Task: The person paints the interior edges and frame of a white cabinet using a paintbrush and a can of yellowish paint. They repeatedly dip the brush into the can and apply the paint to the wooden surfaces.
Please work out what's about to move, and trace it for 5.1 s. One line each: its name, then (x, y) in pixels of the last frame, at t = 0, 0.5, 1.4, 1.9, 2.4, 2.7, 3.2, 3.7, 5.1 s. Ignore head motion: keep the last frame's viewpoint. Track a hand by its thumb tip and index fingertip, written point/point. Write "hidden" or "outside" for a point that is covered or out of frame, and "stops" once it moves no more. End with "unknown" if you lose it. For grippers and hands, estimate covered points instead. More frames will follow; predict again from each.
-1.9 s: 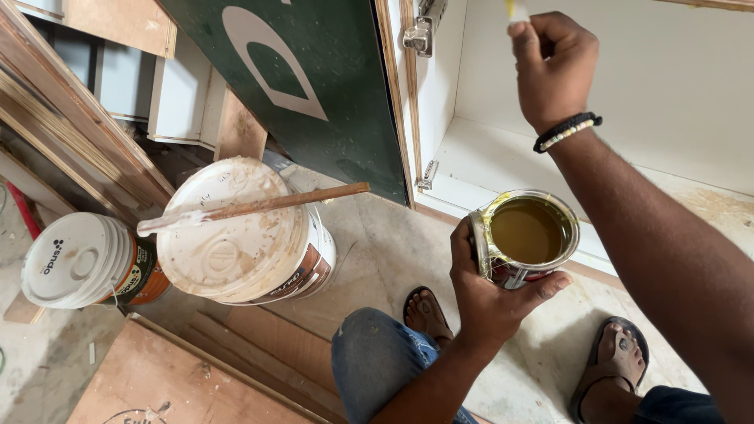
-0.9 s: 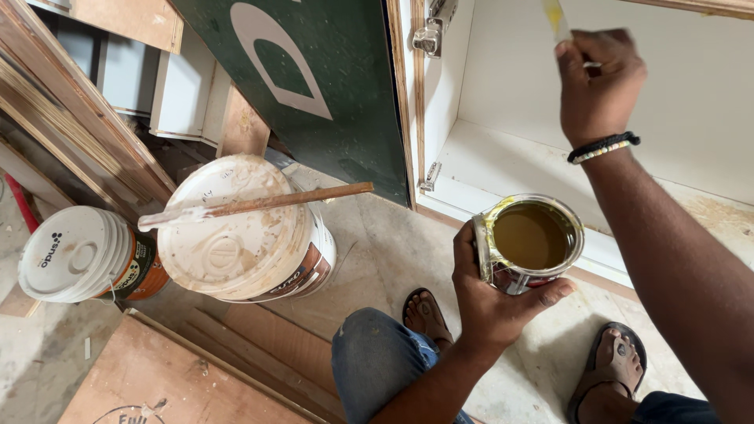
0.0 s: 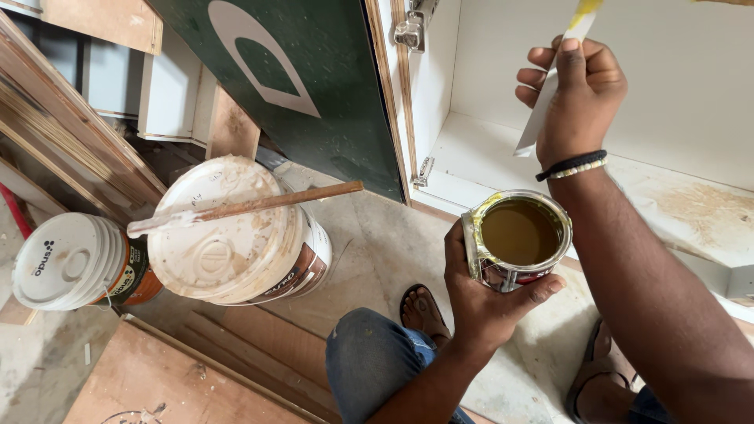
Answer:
open metal can of yellowish liquid: (518, 239) (517, 247) (588, 276) (577, 266) (570, 257) (558, 252) (528, 239) (514, 237) (518, 240)
flat white and dark applicator strip: (557, 73) (576, 105) (650, 277) (675, 259) (662, 274) (650, 225) (581, 96) (586, 85) (671, 104)
left hand: (556, 283)/(492, 213) (554, 294)/(487, 222) (607, 318)/(546, 234) (601, 313)/(535, 233) (601, 305)/(535, 230) (594, 301)/(513, 218) (567, 284)/(491, 210) (557, 280)/(482, 211) (555, 283)/(486, 211)
right hand: (574, 38)/(557, 49) (581, 112)/(570, 129) (681, 299)/(655, 265) (695, 272)/(674, 255) (672, 277)/(636, 265) (661, 241)/(642, 225) (584, 81)/(546, 95) (611, 45)/(569, 68) (670, 80)/(626, 101)

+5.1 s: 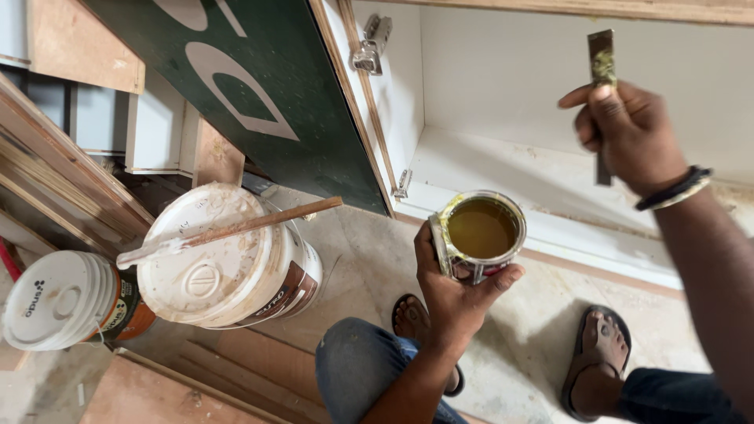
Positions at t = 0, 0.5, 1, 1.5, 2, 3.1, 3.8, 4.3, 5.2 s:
open metal can of yellowish liquid: (479, 236) (486, 238) (479, 239) (475, 240) (489, 247) (497, 250) (475, 244) (469, 245) (485, 238)
flat white and dark applicator strip: (603, 104) (590, 73) (521, 87) (518, 90) (694, 100) (522, 82) (455, 72) (535, 86) (426, 48)
left hand: (513, 272)/(450, 213) (523, 273)/(458, 212) (514, 275)/(451, 217) (510, 276)/(446, 217) (520, 287)/(460, 221) (527, 293)/(465, 224) (507, 284)/(447, 218) (505, 284)/(444, 220) (510, 279)/(462, 216)
right hand: (598, 83)/(566, 104) (583, 76)/(560, 88) (530, 51)/(495, 73) (527, 48)/(493, 71) (702, 75)/(653, 109) (539, 44)/(500, 61) (466, 38)/(437, 56) (557, 44)/(518, 61) (427, 51)/(432, 69)

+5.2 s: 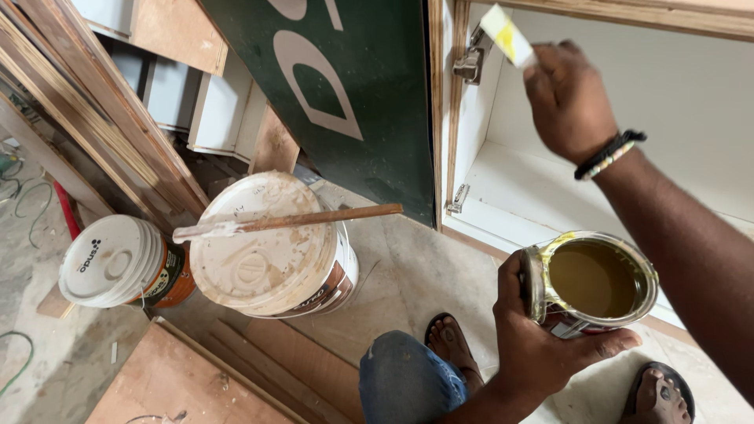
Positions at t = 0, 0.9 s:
flat white and dark applicator strip: (528, 61) (543, 101)
left hand: (627, 339)/(554, 252) (609, 341)/(551, 255)
right hand: (530, 66)/(529, 85) (538, 38)/(526, 66)

